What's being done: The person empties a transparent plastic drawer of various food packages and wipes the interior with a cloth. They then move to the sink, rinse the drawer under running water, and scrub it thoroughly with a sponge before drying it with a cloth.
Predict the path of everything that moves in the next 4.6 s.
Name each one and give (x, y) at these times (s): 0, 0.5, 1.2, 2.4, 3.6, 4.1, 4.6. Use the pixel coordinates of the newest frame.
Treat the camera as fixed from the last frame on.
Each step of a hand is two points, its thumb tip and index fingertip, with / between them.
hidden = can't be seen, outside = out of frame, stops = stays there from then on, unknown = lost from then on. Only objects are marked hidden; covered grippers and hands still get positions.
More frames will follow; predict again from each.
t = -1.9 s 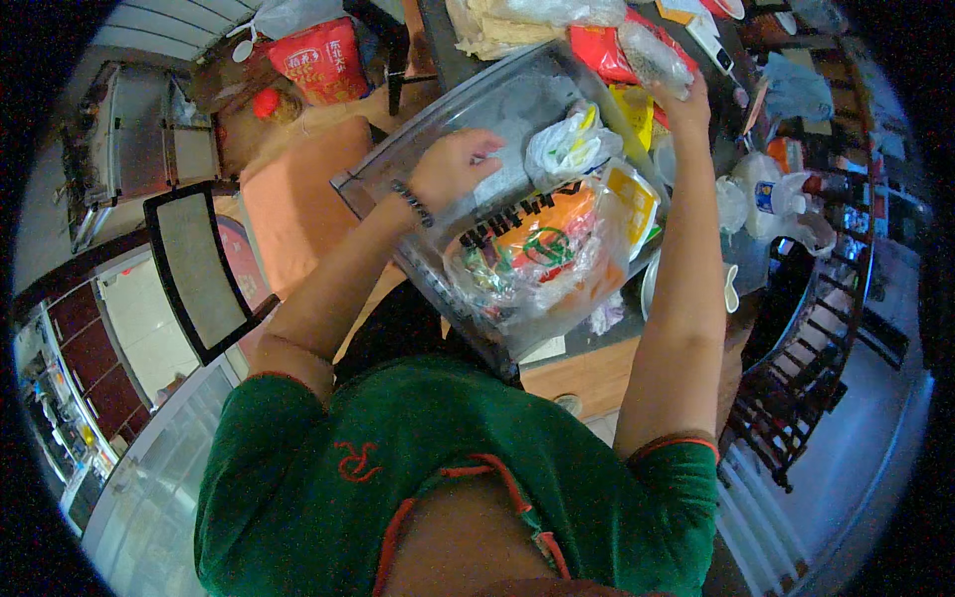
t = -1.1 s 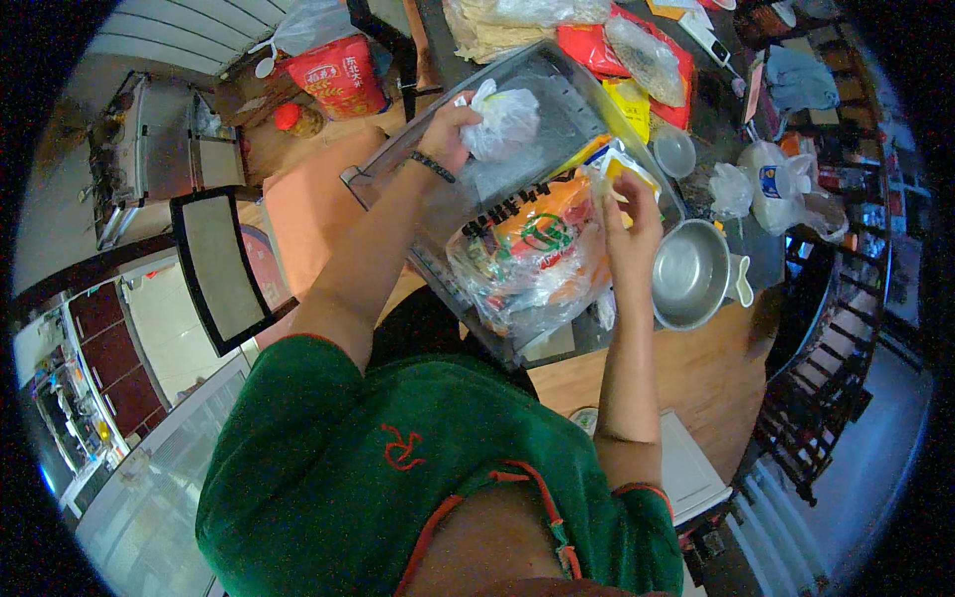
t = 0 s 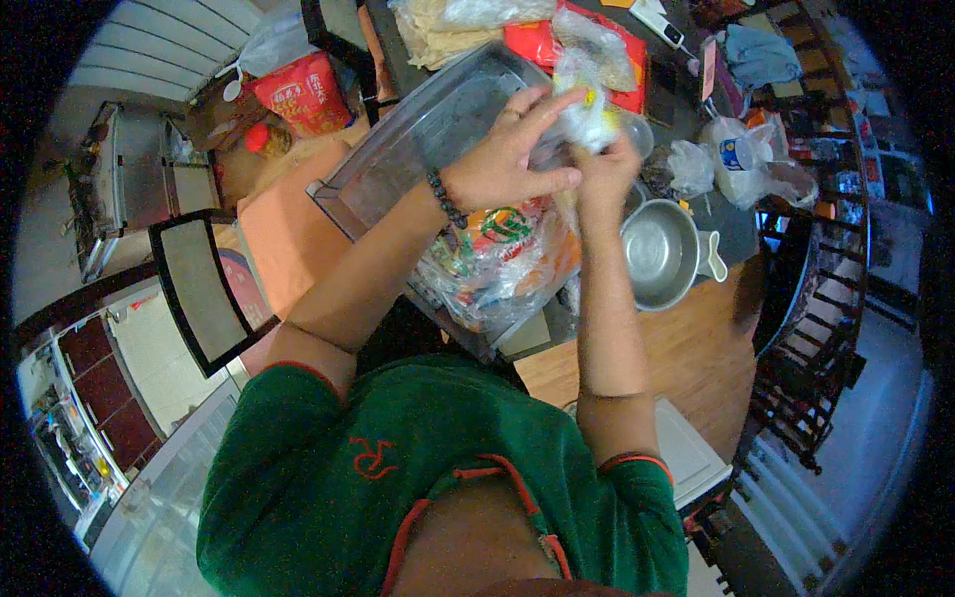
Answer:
small white knotted plastic bag: (585, 113) (643, 102) (646, 115) stops
large clear plastic bag with green print: (497, 261) (503, 246) (505, 218) (516, 234) (489, 272) (530, 240) (507, 245)
orange and red snack packet: (504, 239) (504, 239) (502, 206) (498, 241) (461, 306) (522, 213) (503, 220)
left hand: (566, 167)/(571, 98) (480, 223)/(467, 183) (459, 183)/(457, 196) (423, 303)/(431, 289) (410, 351)/(426, 327) (500, 220)/(512, 180) (498, 234)/(502, 186)
right hand: (571, 140)/(582, 121) (628, 125)/(658, 115) (569, 218)/(589, 190) (635, 180)/(628, 169) (650, 209)/(647, 204) (660, 220)/(652, 213) (635, 204)/(627, 198)

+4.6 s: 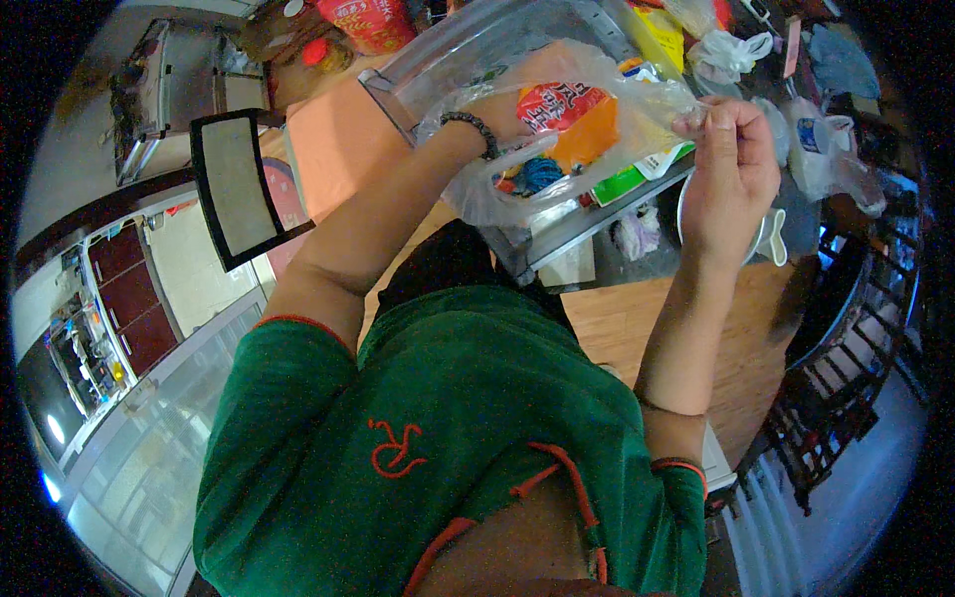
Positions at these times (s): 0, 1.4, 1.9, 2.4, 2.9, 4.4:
large clear plastic bag with green print: (567, 134) (569, 145) (567, 143) (566, 148) (557, 150) (612, 167)
orange and red snack packet: (564, 119) (573, 145) (571, 146) (577, 150) (572, 158) (559, 185)
left hand: (557, 144)/(567, 98) (561, 118)/(573, 101) (567, 185)/(596, 104) (554, 169)/(567, 115) (584, 118)/(571, 99) (500, 225)/(531, 213)
right hand: (714, 109)/(705, 104) (728, 109)/(720, 109) (753, 134)/(742, 134) (738, 164)/(732, 169) (658, 154)/(679, 127) (725, 165)/(720, 171)

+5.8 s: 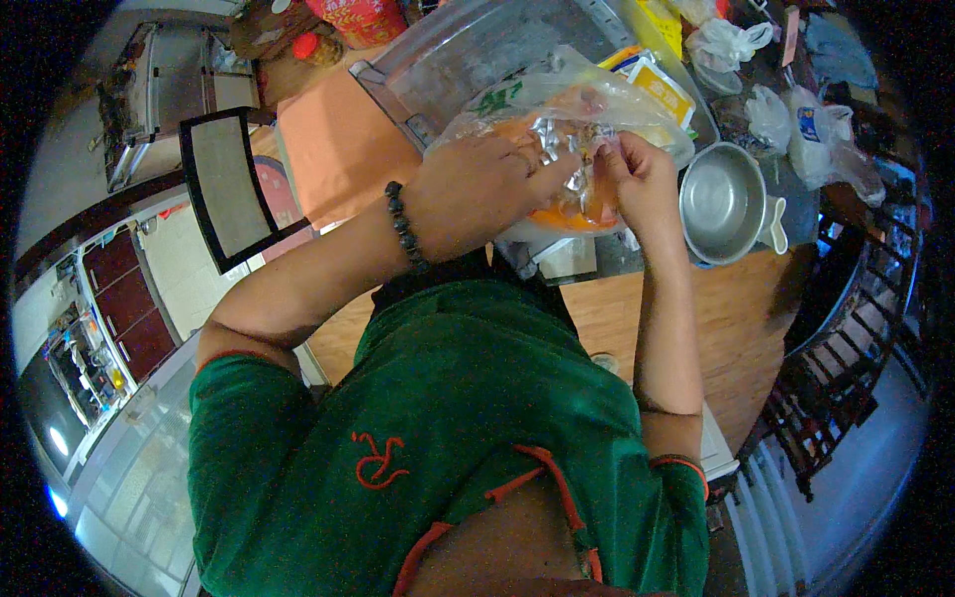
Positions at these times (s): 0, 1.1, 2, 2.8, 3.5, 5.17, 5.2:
large clear plastic bag with green print: (575, 134) (591, 142) (589, 146) (561, 126) (573, 131) (550, 88) (551, 83)
orange and red snack packet: (567, 172) (574, 174) (566, 176) (526, 139) (557, 126) (528, 72) (529, 70)
left hand: (523, 189)/(574, 156) (506, 156)/(515, 148) (480, 174)/(493, 158) (429, 187)/(466, 154) (391, 132)/(389, 116) outside outside
right hand: (605, 144)/(600, 157) (601, 157)/(603, 137) (594, 169)/(594, 145) (552, 192)/(559, 125) (703, 183)/(735, 150) (714, 174)/(719, 159) (708, 173)/(712, 157)

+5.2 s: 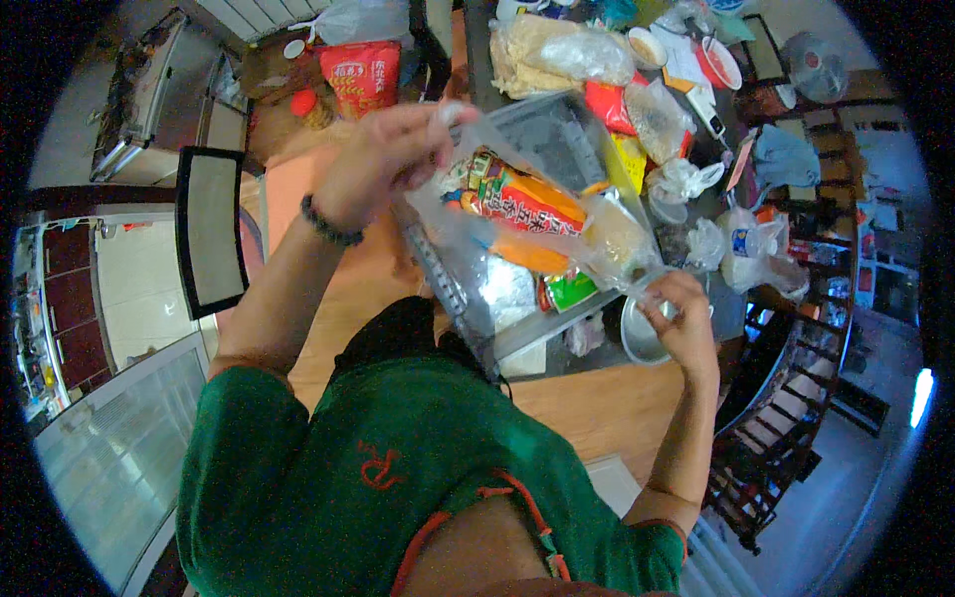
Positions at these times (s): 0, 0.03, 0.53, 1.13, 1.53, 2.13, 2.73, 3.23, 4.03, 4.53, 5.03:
large clear plastic bag with green print: (525, 212) (526, 207) (519, 192) (528, 191) (523, 190) (505, 203) stops
clear bag of white food: (585, 55) (585, 55) (554, 47) (711, 104) (650, 146) (665, 171) stops
bag of pale yellow tofu sheets: (530, 63) (530, 63) (530, 63) (530, 63) (530, 63) (547, 68) (545, 63) (559, 51) outside outside (589, 80)
left hand: (443, 119)/(468, 108) (444, 128)/(467, 118) (414, 187)/(440, 165) (427, 169)/(455, 150) (400, 152)/(435, 148) (518, 49)/(482, 36) (531, 36)/(529, 32) (550, 18)/(545, 10) outside outside (484, 51)/(512, 21)
right hand: (653, 301)/(658, 291) (648, 301)/(653, 289) (578, 63)/(581, 39) (730, 111)/(735, 92) (649, 133)/(660, 112) (564, 93)/(560, 91) (580, 104)/(590, 91) (605, 102)/(608, 94) (613, 55)/(586, 69) (736, 64)/(710, 37) (730, 178)/(723, 147)

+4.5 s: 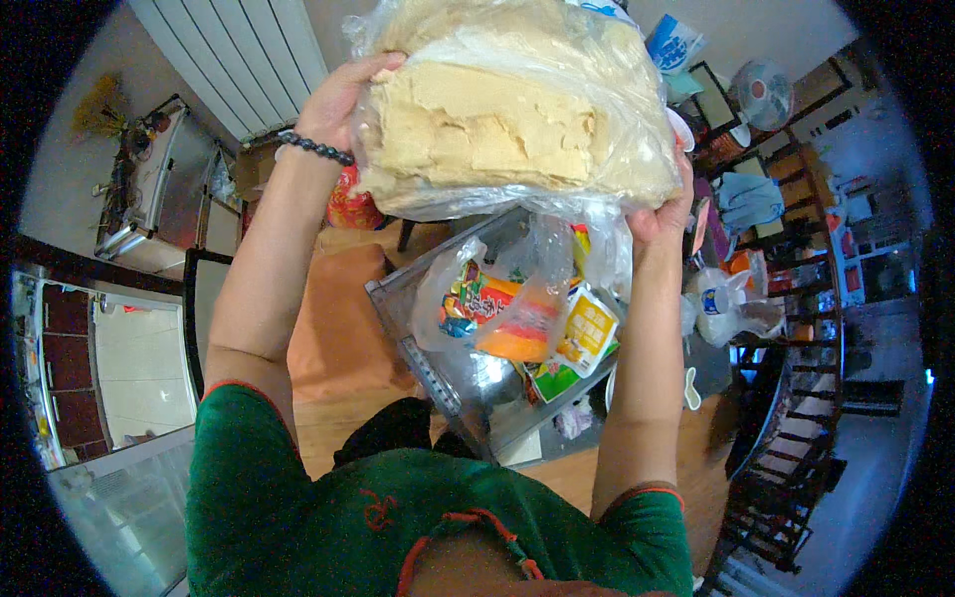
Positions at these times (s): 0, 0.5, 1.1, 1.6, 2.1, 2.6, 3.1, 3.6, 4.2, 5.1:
bag of pale yellow tofu sheets: (507, 116) (547, 199) (564, 230) (548, 235) (590, 215) (660, 221) (613, 271) (516, 286) (525, 305) (661, 311)
left hand: (398, 59)/(415, 57) (456, 199)/(478, 161) (482, 241)/(491, 169) (520, 261)/(510, 170) (670, 197)/(661, 116) (545, 216)/(556, 154) (443, 240)/(507, 244) (448, 275)/(485, 254) (445, 271)/(488, 250) (435, 229)/(433, 223)
right hand: (678, 148)/(654, 125) (682, 259)/(675, 230) (654, 308)/(694, 258) (590, 316)/(643, 260) (572, 264)/(625, 195) (640, 303)/(644, 270) (652, 323)/(668, 297) (721, 333)/(675, 280) (649, 342)/(619, 317) (652, 377)/(632, 354)

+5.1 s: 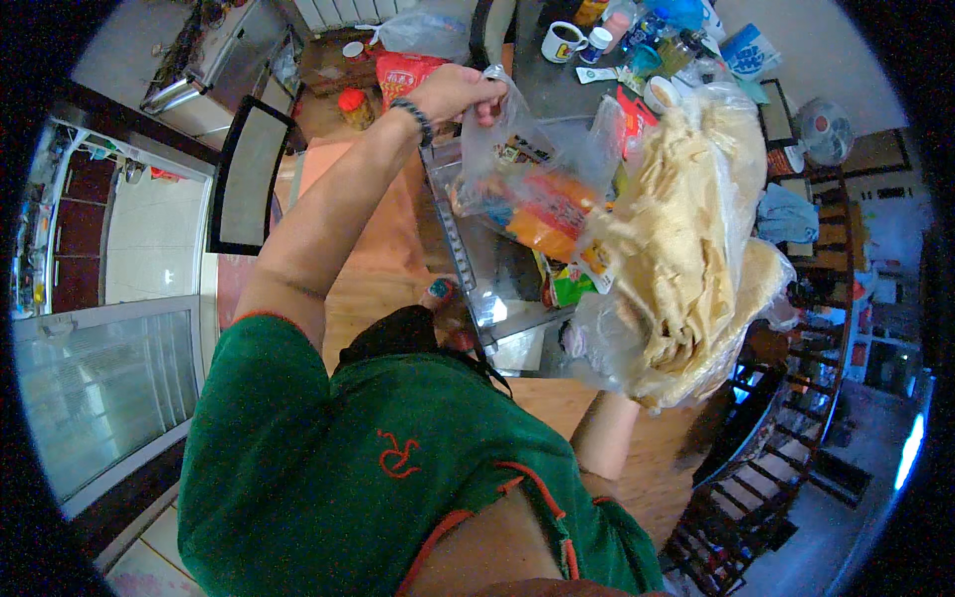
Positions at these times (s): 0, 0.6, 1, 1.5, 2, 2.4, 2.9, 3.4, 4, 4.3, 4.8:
large clear plastic bag with green print: (530, 172) (482, 158) (479, 183) (475, 210) (488, 178) (505, 159) (515, 184) (461, 160) (486, 241) (500, 252) (488, 217)
orange and red snack packet: (540, 209) hidden hidden hidden hidden (505, 177) (500, 196) hidden hidden hidden hidden
bag of pale yellow tofu sheets: (689, 246) (560, 293) (482, 209) (507, 92) hidden hidden hidden hidden (600, 264) (611, 236) (512, 215)
left hand: (506, 91)/(502, 93) (457, 120)/(505, 118) (442, 110)/(495, 121) (414, 108)/(461, 117) (450, 88)/(495, 92) (473, 95)/(497, 99) (547, 106)/(568, 108) (519, 128)/(547, 117) (552, 196)/(589, 177) (586, 184)/(622, 166) (552, 199)/(581, 182)
right hand: (671, 302)/(655, 278) (648, 335)/(635, 313) (625, 258)/(611, 234) (574, 133)/(563, 117) unknown

